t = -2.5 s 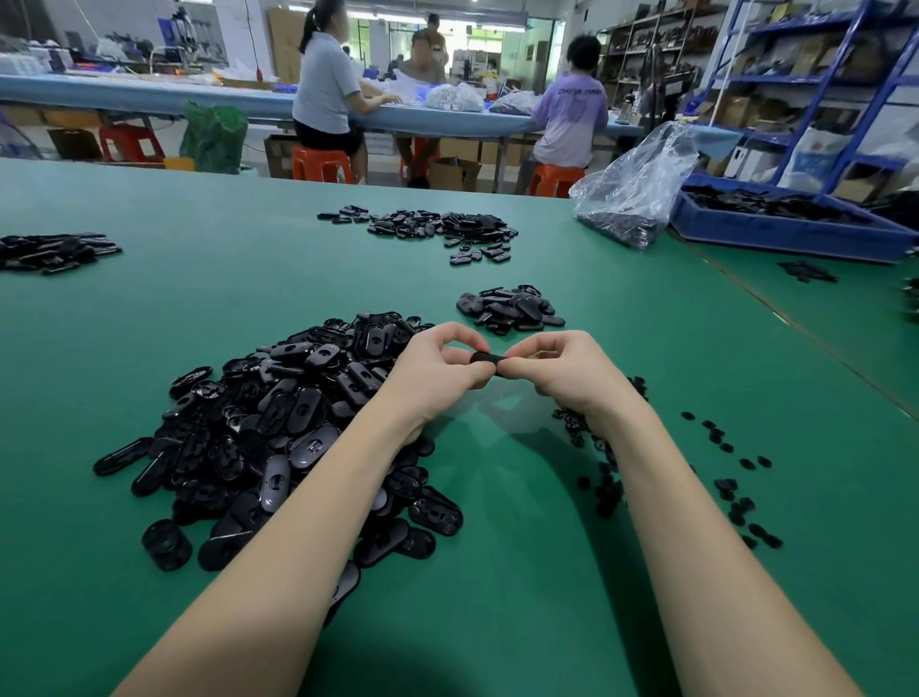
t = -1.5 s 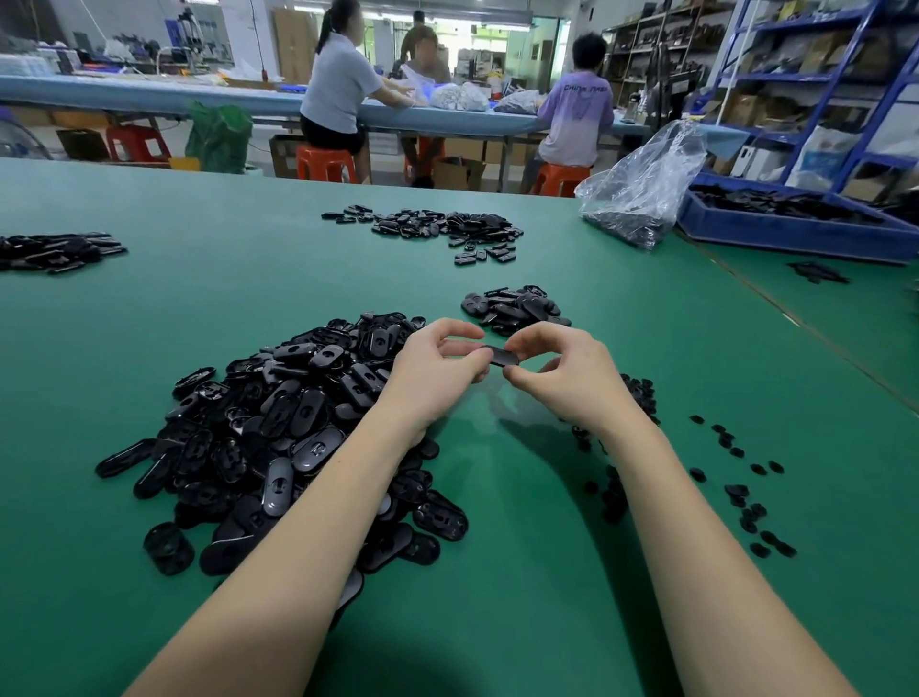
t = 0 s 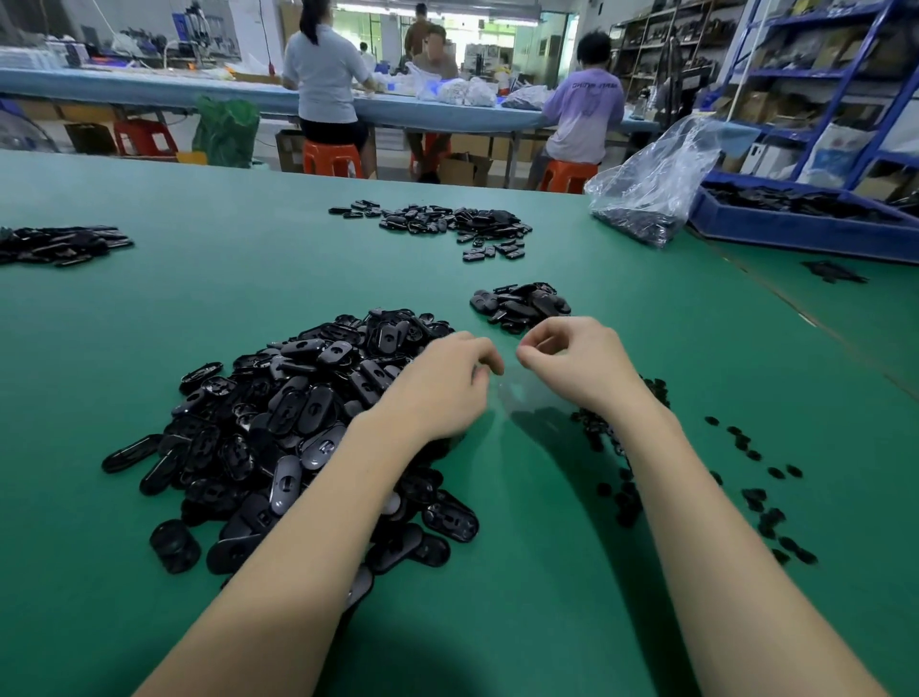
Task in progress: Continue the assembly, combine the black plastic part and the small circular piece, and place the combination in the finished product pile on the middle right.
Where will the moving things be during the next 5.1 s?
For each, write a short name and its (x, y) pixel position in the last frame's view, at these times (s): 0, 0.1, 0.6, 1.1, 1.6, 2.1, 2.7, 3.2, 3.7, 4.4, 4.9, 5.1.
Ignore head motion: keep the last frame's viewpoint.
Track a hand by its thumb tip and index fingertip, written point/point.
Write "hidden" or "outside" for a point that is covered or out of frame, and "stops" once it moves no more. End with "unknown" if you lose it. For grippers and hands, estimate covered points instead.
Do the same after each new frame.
black oval plastic part: hidden hidden hidden hidden (461, 367) (479, 372) (517, 370) (512, 366) (511, 356) stops
left hand: (480, 363)/(501, 370) (456, 348)/(486, 354) (469, 373)/(455, 346) (452, 358)/(457, 331) (458, 364)/(449, 343) (474, 355)/(476, 352) (516, 366)/(523, 366) (507, 372)/(518, 354) (512, 367)/(517, 346) (515, 368)/(522, 342) (511, 368)/(516, 341) (511, 370)/(515, 352)
right hand: (522, 348)/(522, 354) (515, 359)/(514, 365) (501, 375)/(502, 382) (505, 378)/(507, 385) (506, 377)/(505, 385) (513, 375)/(510, 382) (586, 382)/(580, 378) (600, 374)/(586, 370) (530, 356)/(528, 350) (523, 352)/(524, 350) (518, 344)/(524, 350) (513, 350)/(522, 357)

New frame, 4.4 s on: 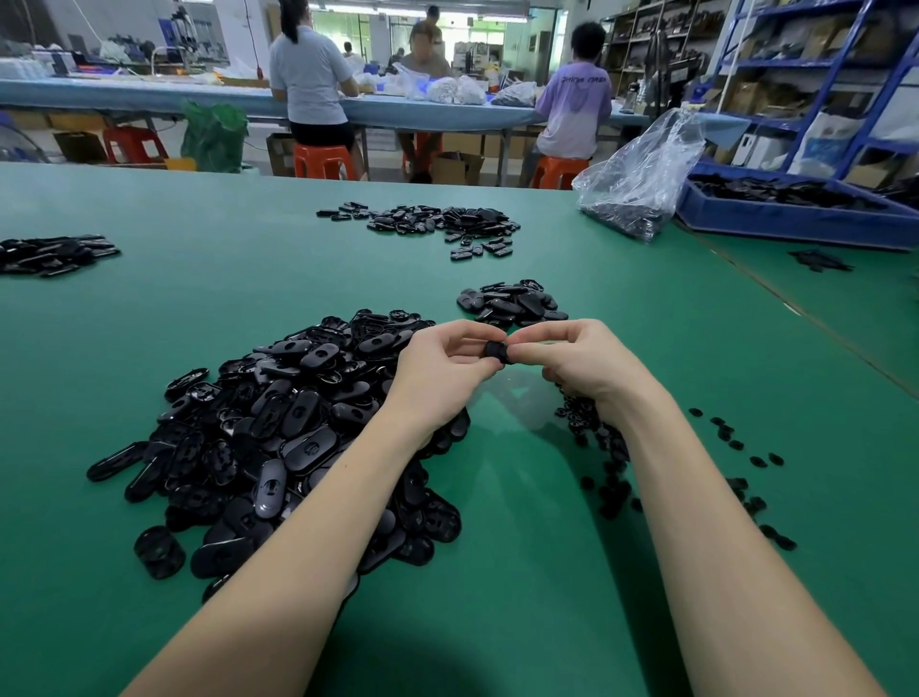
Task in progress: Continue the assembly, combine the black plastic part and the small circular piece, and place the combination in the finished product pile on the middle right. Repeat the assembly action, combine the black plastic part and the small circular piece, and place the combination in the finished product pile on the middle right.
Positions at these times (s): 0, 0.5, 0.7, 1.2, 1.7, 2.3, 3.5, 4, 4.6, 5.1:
black oval plastic part: hidden hidden hidden hidden hidden hidden (462, 436) (458, 435) (501, 381) (506, 374)
left hand: (498, 366)/(505, 340) (494, 366)/(499, 340) (494, 368)/(498, 350) (495, 367)/(498, 356) (494, 366)/(493, 356) (475, 348)/(476, 335) (475, 350)/(482, 355) (473, 358)/(482, 361) (501, 360)/(509, 362) (495, 364)/(507, 349)
right hand: (507, 350)/(507, 348) (500, 342)/(507, 348) (495, 349)/(505, 355) (501, 362)/(511, 363) (494, 364)/(512, 365) (492, 355)/(494, 340) (499, 392)/(505, 398) (466, 445)/(476, 434) (519, 374)/(511, 373) (559, 414)/(559, 404)

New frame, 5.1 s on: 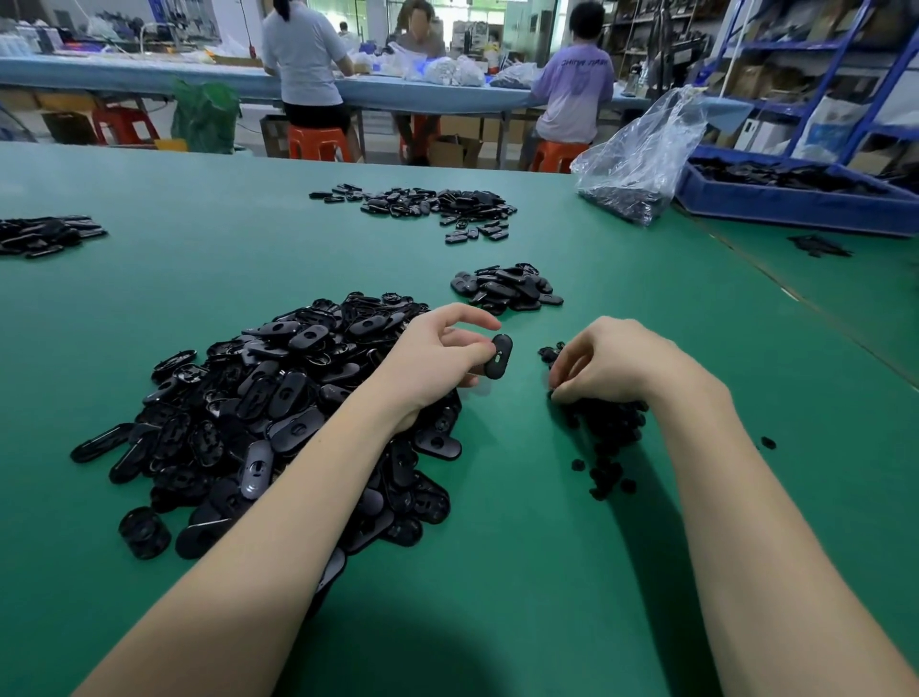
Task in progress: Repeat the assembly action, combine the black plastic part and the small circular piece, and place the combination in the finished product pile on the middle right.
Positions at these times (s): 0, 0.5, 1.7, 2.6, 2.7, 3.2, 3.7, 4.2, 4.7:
black oval plastic part: (498, 356) (491, 336) (485, 331) (487, 330) (486, 330) (495, 324) (506, 279) hidden hidden
left hand: (487, 346)/(499, 331) (480, 341)/(478, 323) (487, 342)/(487, 321) (487, 341)/(481, 326) (488, 342)/(479, 329) (475, 326)/(471, 310) (452, 315)/(451, 312) (425, 319)/(441, 309) (418, 312)/(434, 302)
right hand: (551, 397)/(552, 387) (519, 335)/(516, 347) (488, 327)/(501, 334) (495, 336)/(504, 334) (493, 338)/(502, 338) (506, 336)/(508, 320) (512, 285)/(514, 276) (479, 351)/(473, 346) (480, 343)/(474, 346)

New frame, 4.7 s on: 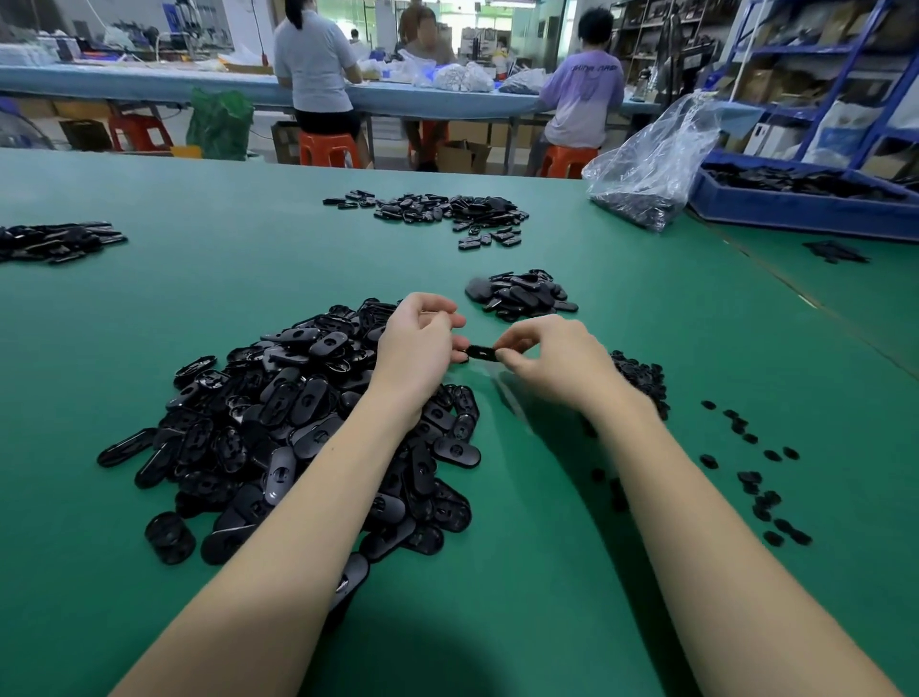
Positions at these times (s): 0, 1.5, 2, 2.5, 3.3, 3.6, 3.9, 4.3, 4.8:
black oval plastic part: (484, 354) (507, 343) (507, 340) (506, 336) (492, 340) (491, 342) (492, 339) (488, 333) (502, 324)
left hand: (436, 319)/(453, 309) (504, 351)/(505, 328) (503, 350)/(503, 327) (506, 349)/(512, 326) (497, 350)/(487, 337) (496, 354)/(498, 339) (494, 354)/(498, 339) (489, 344)/(488, 329) (489, 332)/(486, 323)
right hand: (497, 350)/(491, 353) (527, 346)/(521, 343) (519, 347)/(524, 344) (512, 338)/(522, 336) (506, 344)/(515, 346) (506, 349)/(514, 351) (507, 344)/(514, 346) (498, 341)/(503, 329) (508, 328)/(514, 323)

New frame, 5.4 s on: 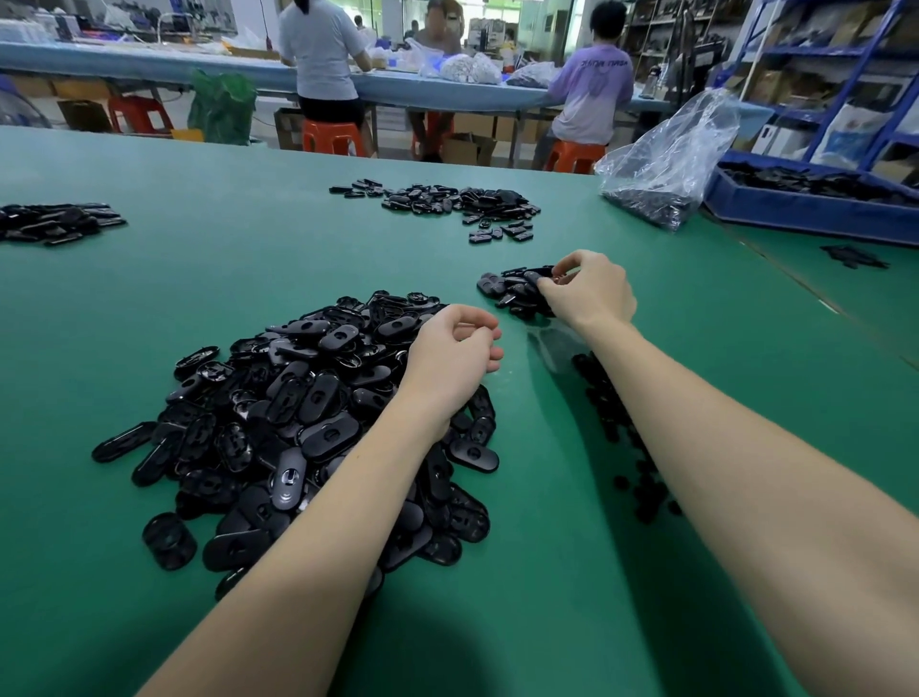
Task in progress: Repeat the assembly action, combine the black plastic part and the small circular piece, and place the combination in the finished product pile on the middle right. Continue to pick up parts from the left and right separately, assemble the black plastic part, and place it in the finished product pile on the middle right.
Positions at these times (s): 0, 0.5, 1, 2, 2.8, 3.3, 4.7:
black oval plastic part: hidden (482, 397) (531, 359) (534, 344) (534, 348) (535, 350) (531, 344)
left hand: (475, 336)/(492, 327) (469, 321)/(481, 317) (491, 318)/(493, 318) (522, 342)/(528, 335) (519, 346)/(526, 341) (521, 348)/(528, 341) (520, 335)/(532, 335)
right hand: (541, 273)/(553, 273) (485, 389)/(489, 388) (524, 346)/(533, 346) (599, 394)/(603, 388) (555, 345)/(558, 344) (553, 344)/(557, 337) (535, 342)/(544, 343)

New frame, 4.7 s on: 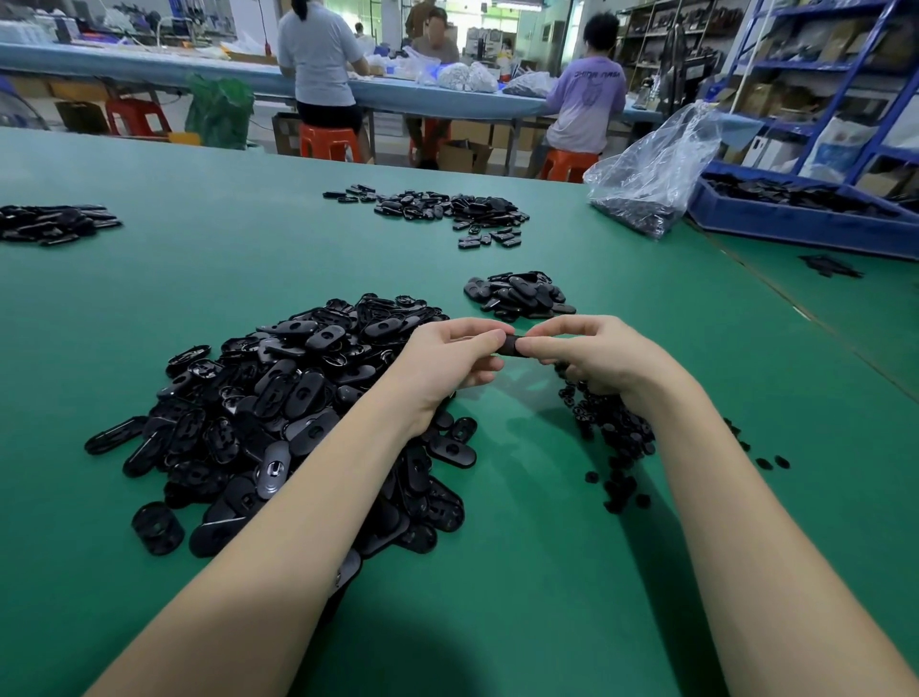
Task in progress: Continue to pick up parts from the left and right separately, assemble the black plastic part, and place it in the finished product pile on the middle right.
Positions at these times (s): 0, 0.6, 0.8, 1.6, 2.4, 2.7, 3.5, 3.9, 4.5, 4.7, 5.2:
black oval plastic part: (510, 345) (504, 346) (499, 344) (501, 341) (496, 342) (542, 305) hidden hidden hidden hidden hidden
black oval plastic part: hidden hidden hidden hidden hidden hidden hidden hidden hidden (507, 356) (493, 334)
black oval plastic part: (452, 453) (452, 453) (452, 453) (452, 453) (452, 453) (452, 453) (452, 453) (452, 453) (479, 421) stops
left hand: (499, 337)/(512, 336) (500, 354)/(502, 343) (500, 354)/(497, 343) (500, 353)/(498, 339) (484, 344)/(485, 332) (487, 342)/(487, 339) (483, 340)/(488, 345) (498, 370)/(495, 374) (499, 370)/(515, 360) (481, 360)/(509, 339) (490, 348)/(494, 337)
right hand: (512, 343)/(523, 345) (510, 353)/(518, 352) (507, 356)/(516, 355) (510, 351)/(522, 351) (504, 354)/(511, 340) (548, 309)/(556, 311) (536, 319)/(535, 325) (517, 359)/(518, 366) (561, 356)/(560, 363) (568, 379)/(569, 382) (569, 391)/(563, 387)

